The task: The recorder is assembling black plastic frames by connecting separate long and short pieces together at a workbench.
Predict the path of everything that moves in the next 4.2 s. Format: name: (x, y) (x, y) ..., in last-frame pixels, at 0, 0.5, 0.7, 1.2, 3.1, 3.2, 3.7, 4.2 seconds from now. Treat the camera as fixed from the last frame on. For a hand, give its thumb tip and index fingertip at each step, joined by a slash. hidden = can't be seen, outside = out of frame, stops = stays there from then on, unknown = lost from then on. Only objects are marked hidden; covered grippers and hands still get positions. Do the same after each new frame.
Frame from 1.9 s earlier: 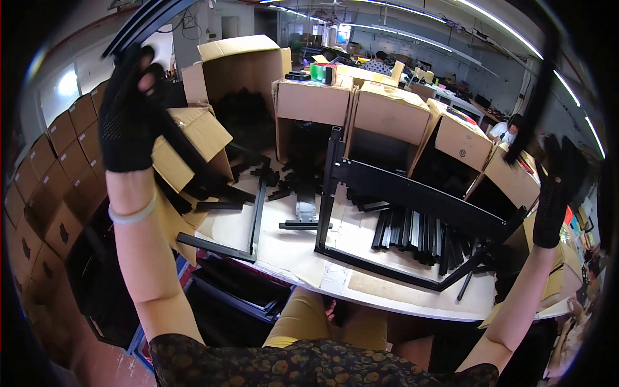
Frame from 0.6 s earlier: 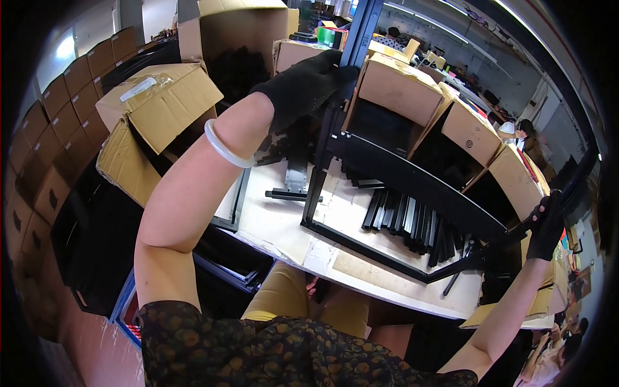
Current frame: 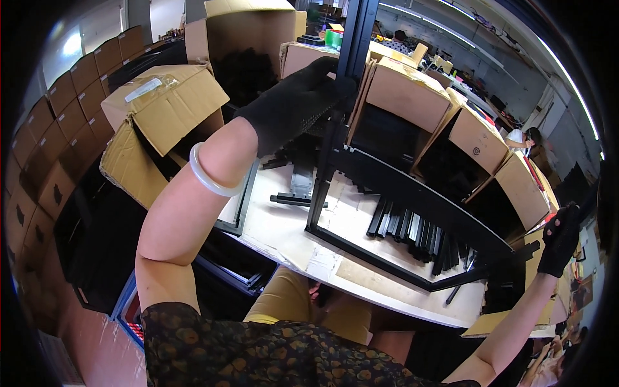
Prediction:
black frame section with wide cross panel: (421, 198) (421, 198) (421, 198) (433, 201) (428, 182) (425, 180) (435, 186) (443, 188)
tall black U-shaped frame piece: (527, 29) (526, 11) (530, 12) outside (537, 218) (540, 213) (518, 50) (520, 59)
hammer with black handle: (460, 281) (460, 281) (460, 281) (460, 281) (460, 281) (460, 281) (524, 267) hidden
left hand: (352, 87)/(352, 81) (351, 86)/(352, 81) (354, 83)/(356, 79) (357, 36)/(355, 43) (379, 48)/(376, 54) (382, 49)/(379, 54) (385, 54)/(381, 58) (400, 61)/(390, 62)
right hand: (573, 206)/(563, 209) (572, 209)/(564, 207) (576, 211)/(569, 210) (557, 195)/(548, 195) (499, 249)/(508, 243) (488, 258)/(497, 253) (512, 285)/(510, 284) unknown

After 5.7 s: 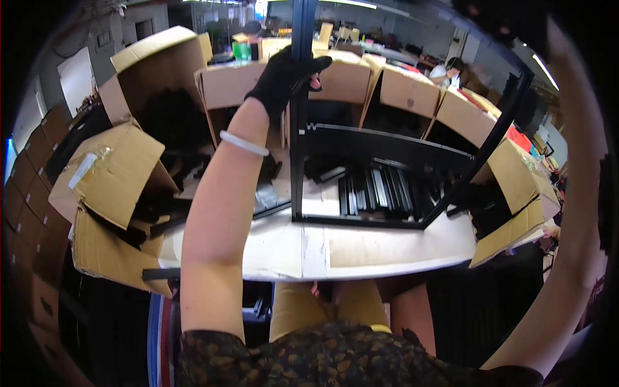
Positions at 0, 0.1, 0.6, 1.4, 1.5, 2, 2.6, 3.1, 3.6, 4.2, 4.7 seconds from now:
black frame section with wide cross panel: (389, 150) (393, 153) (394, 150) (403, 155) (400, 156) (371, 129) (422, 168) (421, 171) (427, 170) (434, 176) (420, 164)
tall black U-shaped frame piece: (445, 12) (427, 1) (432, 13) (434, 13) (430, 11) (276, 48) (511, 205) (512, 202) (289, 173) (290, 130) (262, 132)
hammer with black handle: (455, 8) outside outside (571, 90) (568, 99) (578, 147) (580, 195) (567, 165) (505, 110) (331, 54) hidden
left hand: (335, 57)/(325, 62) (338, 58)/(327, 63) (333, 59)/(324, 62) (317, 62)/(308, 65) (317, 61)/(308, 65) (284, 78)/(277, 85) (451, 103)/(455, 93) (427, 89)/(446, 93) (368, 63)/(372, 36) (302, 166)/(300, 158) (279, 194)/(279, 185)

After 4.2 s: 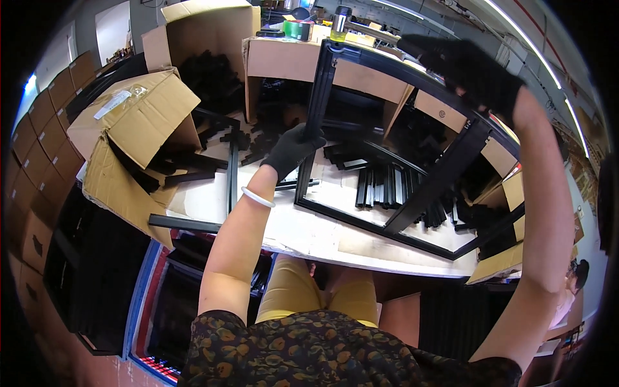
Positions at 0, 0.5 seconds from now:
black frame section with wide cross panel: (445, 174) (432, 165)
tall black U-shaped frame piece: (317, 106) (287, 106)
left hand: (323, 142)/(321, 135) (292, 168)/(293, 160)
right hand: (417, 9)/outside (471, 47)/(465, 35)

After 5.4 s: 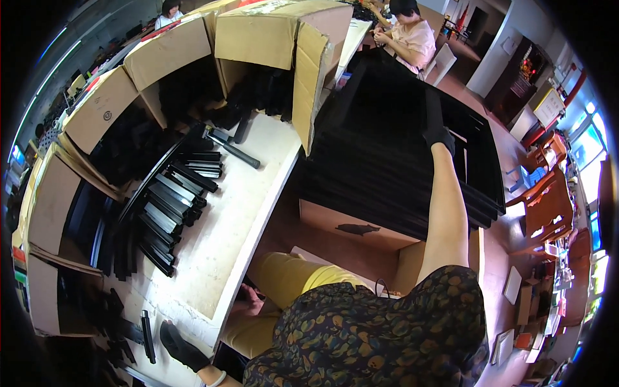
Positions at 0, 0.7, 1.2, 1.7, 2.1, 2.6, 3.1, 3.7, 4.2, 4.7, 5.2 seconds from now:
short black U-shaped frame piece: (155, 174) (155, 174) (155, 174) (145, 181) (139, 213) (192, 280) (201, 285) (200, 285) (198, 286) (198, 277) (198, 277)
wide black cross panel with end connectors: (121, 329) (121, 329) (121, 329) (121, 329) (121, 329) (121, 329) (121, 329) (120, 340) outside (67, 346) (78, 240)
left hand: (171, 328)/(165, 322) (175, 320)/(170, 317) (179, 323)/(172, 319) (176, 316)/(171, 314) (174, 315)/(163, 318) (167, 339)/(153, 336) (169, 350)/(168, 343) (145, 365)/(144, 365) unknown
right hand: (425, 130)/(437, 126) (290, 151)/(281, 142) (177, 169)/(169, 160) (173, 144)/(160, 145) (175, 168)/(163, 166) (210, 233)/(198, 236) (213, 249)/(204, 248) (212, 250)/(205, 249) (209, 250)/(201, 246) (118, 182)/(102, 150) (189, 73)/(183, 71)

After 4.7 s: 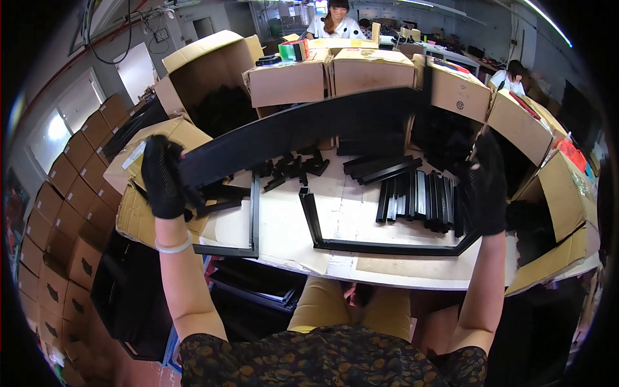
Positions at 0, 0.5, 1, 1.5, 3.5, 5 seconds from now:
wide black cross panel with end connectors: (305, 124) (417, 139) (412, 158) (412, 160) (409, 152) (422, 158)
tall black U-shaped frame piece: (255, 208) (255, 208) (255, 208) (255, 208) (255, 208) (201, 131)
left hand: (154, 147)/(167, 142) (289, 147)/(303, 136) (306, 167)/(311, 157) (305, 176)/(306, 152) (321, 129)/(319, 112) (227, 225)/(203, 198)
right hand: (468, 165)/(478, 139) (537, 179)/(534, 170) (527, 181)/(520, 175) (522, 185)/(520, 177) (531, 153)/(525, 144) (558, 179)/(565, 168)

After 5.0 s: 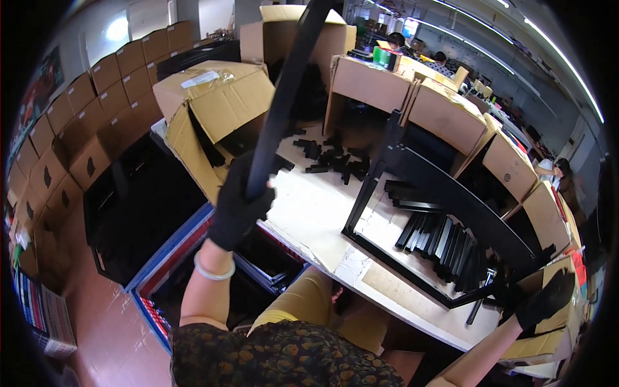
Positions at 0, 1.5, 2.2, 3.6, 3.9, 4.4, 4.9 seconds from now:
short black U-shaped frame piece: (397, 268) (397, 268) (397, 268) (413, 269) (410, 261) (410, 263) (407, 256)
wide black cross panel with end connectors: (464, 208) (464, 208) (464, 208) (470, 215) (466, 204) (464, 205) (457, 195)
tall black U-shaped frame piece: (285, 92) (563, 84) (532, 54) (498, 27) (516, 46) (545, 74) (579, 197)
left hand: (271, 192)/(258, 156) (408, 89)/(408, 86) (386, 83)/(388, 84) (398, 42)/(410, 42) (414, 52)/(424, 52) (431, 58)/(425, 68) (424, 55)/(424, 59)
right hand: (561, 276)/(570, 269) (582, 207)/(575, 217) (559, 229)/(556, 224) (470, 297)/(476, 300) (485, 305)/(485, 304) unknown

